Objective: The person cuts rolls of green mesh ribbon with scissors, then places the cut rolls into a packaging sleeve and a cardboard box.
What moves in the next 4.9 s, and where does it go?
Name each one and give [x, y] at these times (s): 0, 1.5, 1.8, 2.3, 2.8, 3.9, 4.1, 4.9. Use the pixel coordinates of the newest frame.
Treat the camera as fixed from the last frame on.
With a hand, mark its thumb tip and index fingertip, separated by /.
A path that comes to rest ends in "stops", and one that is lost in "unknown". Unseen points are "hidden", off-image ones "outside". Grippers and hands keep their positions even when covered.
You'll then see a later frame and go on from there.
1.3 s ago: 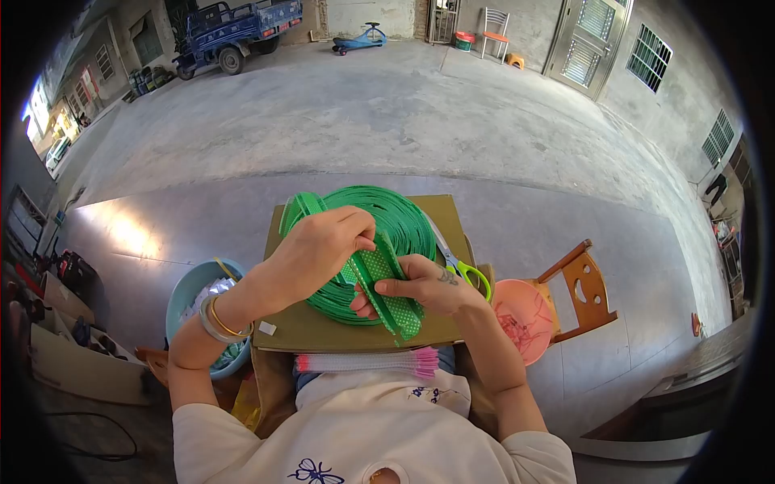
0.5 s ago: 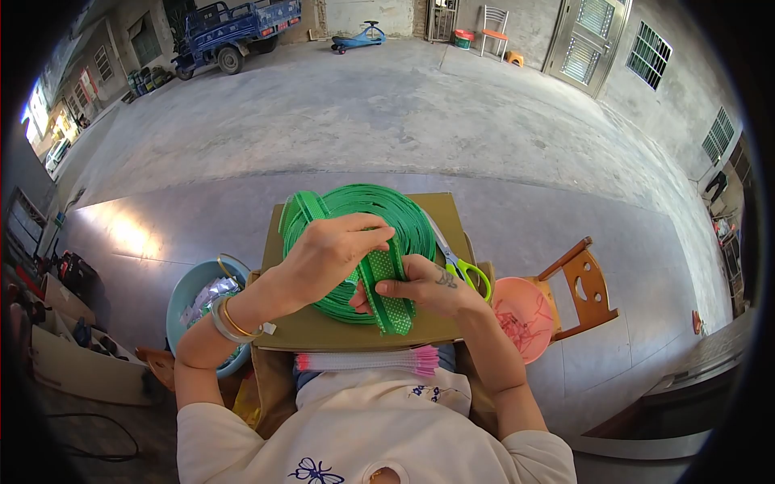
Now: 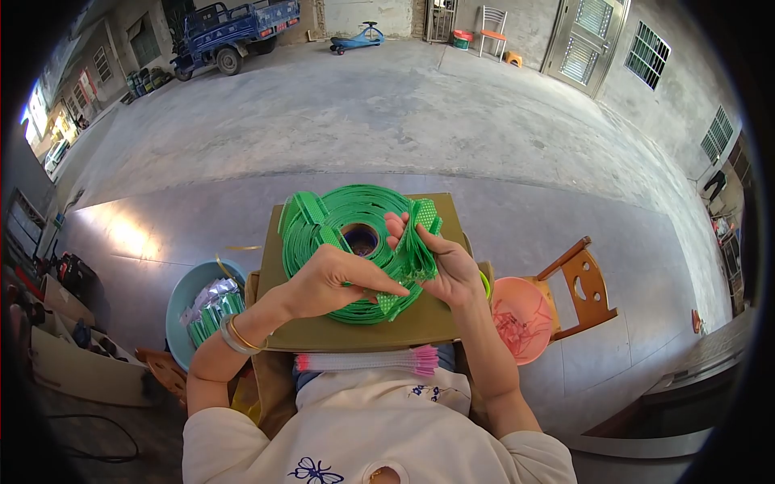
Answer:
folded green dotted ribbon bundle: [415, 252] [445, 225] [445, 226] [370, 269] [420, 234] [414, 232] [415, 233] [398, 217]
clear plastic packaging sleeve: hidden hidden hidden hidden hidden hidden [382, 362] [354, 228]
left hand: [370, 290]/[405, 287] [400, 266]/[400, 256] [401, 276]/[399, 254] [357, 252]/[359, 246] [371, 354]/[373, 341] [359, 359]/[364, 353] [364, 362]/[365, 358] [345, 248]/[355, 225]
right hand: [425, 222]/[404, 212] [443, 219]/[426, 209] [437, 222]/[417, 217] [373, 283]/[371, 294] [418, 244]/[409, 260] [413, 247]/[403, 261] [413, 247]/[402, 261] [390, 222]/[383, 232]

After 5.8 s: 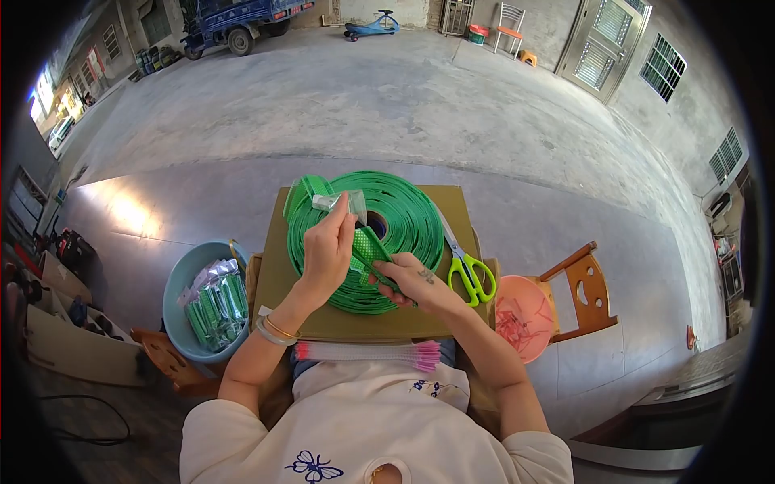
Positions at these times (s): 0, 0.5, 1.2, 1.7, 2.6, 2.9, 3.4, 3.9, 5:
folded green dotted ribbon bundle: [371, 254] [373, 258] [381, 247] [381, 240] [357, 233] [350, 226] [350, 225] [349, 224] [379, 234]
clear plastic packaging sleeve: [341, 206] [333, 198] [360, 195] [364, 182] [346, 217] [344, 220] [346, 221] [345, 217] [379, 230]
left hand: [349, 219]/[344, 193] [360, 258]/[385, 238] [357, 251]/[378, 240] [361, 254]/[383, 244] [364, 258]/[379, 238] [373, 265]/[383, 237] [340, 243]/[324, 221] [342, 222]/[312, 188] [377, 278]/[383, 285]
right hand: [376, 263]/[374, 282] [374, 263]/[369, 275] [374, 247]/[368, 262] [383, 254]/[370, 271] [387, 264]/[380, 247] [373, 262]/[370, 243] [367, 274]/[368, 237] [376, 245]/[380, 243] [386, 295]/[390, 289]

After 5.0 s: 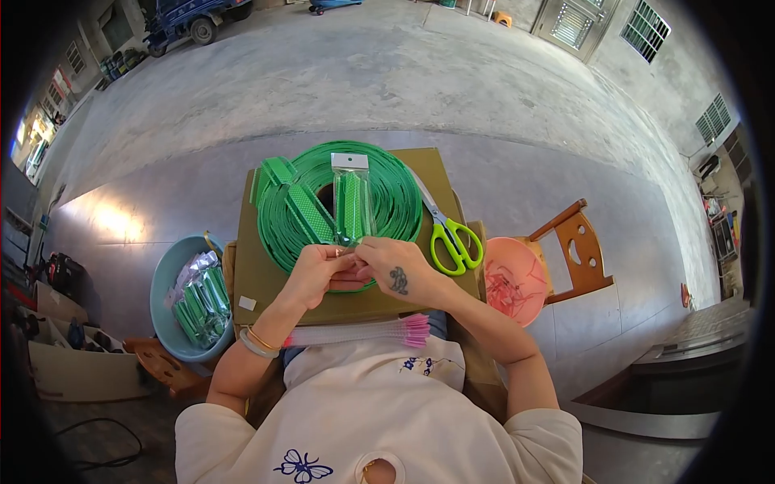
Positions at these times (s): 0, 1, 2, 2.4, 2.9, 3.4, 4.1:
folded green dotted ribbon bundle: [351, 207] [350, 208] [350, 208] [352, 216] [352, 225] [362, 236] [361, 239]
clear plastic packaging sleeve: [351, 202] [351, 207] [351, 207] [352, 213] [351, 220] [361, 231] [360, 233]
left hand: [352, 254]/[360, 261] [316, 261]/[318, 250] [345, 255]/[354, 246] [344, 254]/[343, 248] [354, 272]/[354, 261] [349, 276]/[343, 275] [348, 277]/[343, 284]
right hand: [363, 271]/[366, 265] [488, 294]/[488, 297] [525, 259]/[520, 262] [542, 239]/[542, 240] [375, 267]/[372, 258] [380, 278]/[384, 274] [378, 277]/[387, 281]

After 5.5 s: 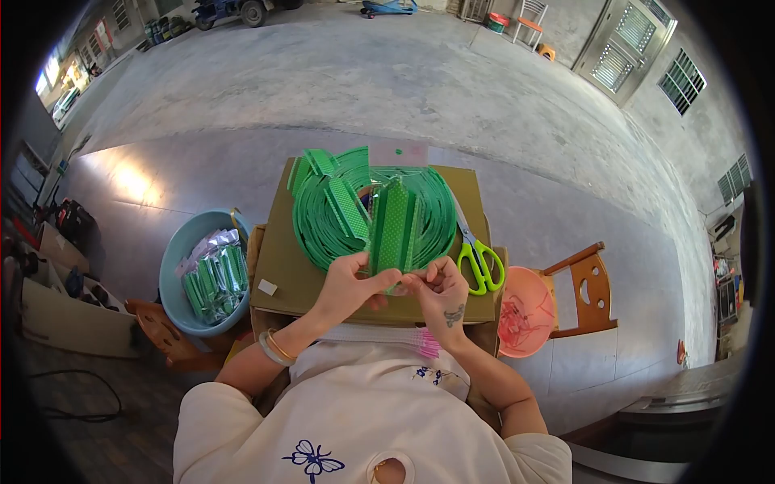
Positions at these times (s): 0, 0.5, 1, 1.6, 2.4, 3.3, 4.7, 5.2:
folded green dotted ribbon bundle: [395, 226] [211, 207] hidden hidden hidden hidden hidden hidden
clear plastic packaging sleeve: [396, 218] [209, 201] hidden hidden hidden hidden hidden hidden
green-handled scissors: [470, 242] [470, 242] [467, 241] [467, 241] [467, 240] [466, 241] [517, 245] [525, 245]
long green dotted ribbon strip: hidden hidden hidden [289, 223] [255, 244] [266, 300] [291, 283] [304, 287]
left hand: [391, 268]/[388, 262] [216, 231]/[223, 229] [254, 212]/[262, 171] [281, 267]/[294, 264] [277, 313]/[277, 284] [351, 326]/[349, 293] [469, 272]/[467, 249] [396, 310]/[401, 294]
right hand: [409, 276]/[430, 277] [479, 242]/[483, 237] [472, 266]/[481, 257] [471, 263]/[485, 256] [465, 265]/[485, 257] [468, 264]/[485, 259] [543, 287]/[495, 284] [547, 284]/[500, 280]

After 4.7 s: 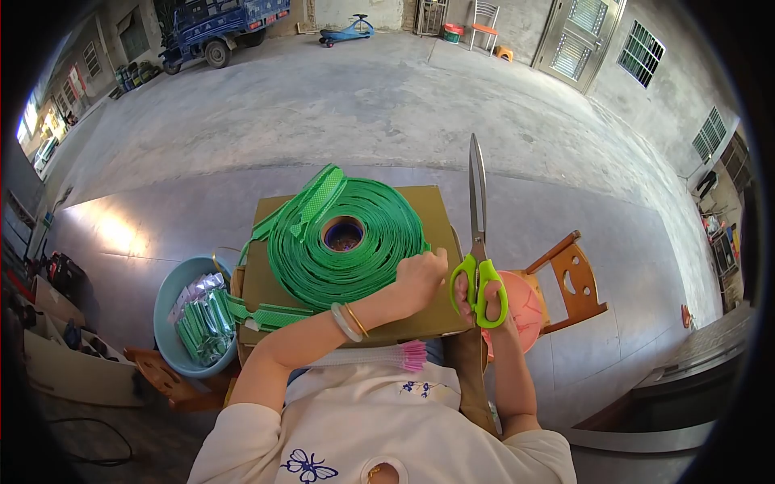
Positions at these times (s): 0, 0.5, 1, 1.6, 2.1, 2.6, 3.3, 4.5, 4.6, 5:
green-handled scissors: [478, 252] [486, 250] [483, 248] [472, 249] [477, 249] [468, 254] [435, 278] [403, 280] [403, 279] [454, 231]
long green dotted ribbon strip: [272, 317] [281, 319] [282, 319] [263, 337] [269, 325] [336, 304] [319, 286] [312, 296] [311, 300] [306, 288]
left hand: [439, 284]/[434, 263] [370, 331]/[371, 315] [401, 314]/[393, 309] [395, 354]/[376, 335] [433, 302]/[423, 291] [381, 234]/[383, 238] [353, 190]/[358, 193] [352, 228]/[355, 231] [351, 227]/[352, 232] [347, 224]/[350, 230]
right hand: [505, 288]/[461, 293] [508, 284]/[466, 288] [506, 287]/[465, 292] [494, 288]/[454, 290] [501, 285]/[460, 287] [494, 289]/[454, 298] [470, 304]/[430, 313] [405, 300]/[416, 315] [405, 302]/[417, 314] [453, 255]/[464, 255]

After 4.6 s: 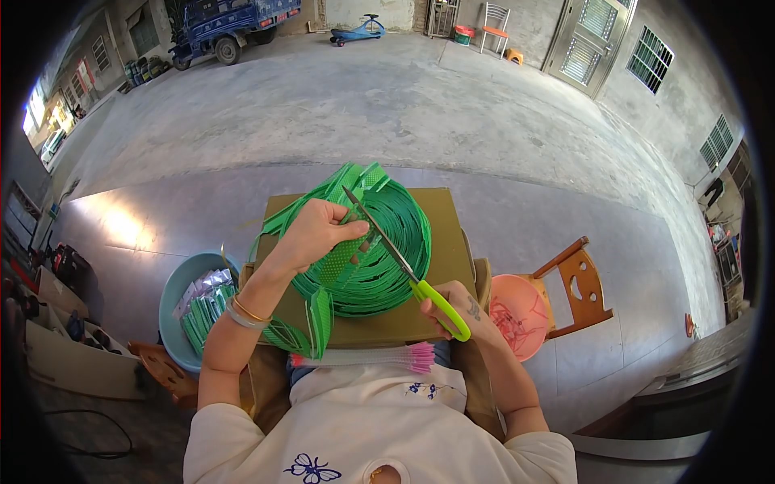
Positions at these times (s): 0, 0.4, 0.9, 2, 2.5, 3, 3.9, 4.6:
green-handled scissors: [414, 281] [465, 234] [465, 300] stops
long green dotted ribbon strip: [322, 299] [319, 288] [409, 249] [360, 248] [377, 215] [423, 219] [416, 160] [459, 170]
left hand: [365, 228]/[366, 232] [362, 224]/[365, 231] [459, 210]/[456, 204] [401, 226]/[407, 210] [426, 169]/[424, 157] [340, 255]/[346, 257] [423, 125]/[426, 124] [391, 226]/[385, 234]
right hand: [417, 303]/[428, 316] [464, 258]/[474, 258] [451, 266]/[437, 243] [364, 235]/[352, 229] [404, 180]/[379, 165] [539, 174]/[530, 157] [407, 138]/[384, 140] [487, 136]/[471, 123]

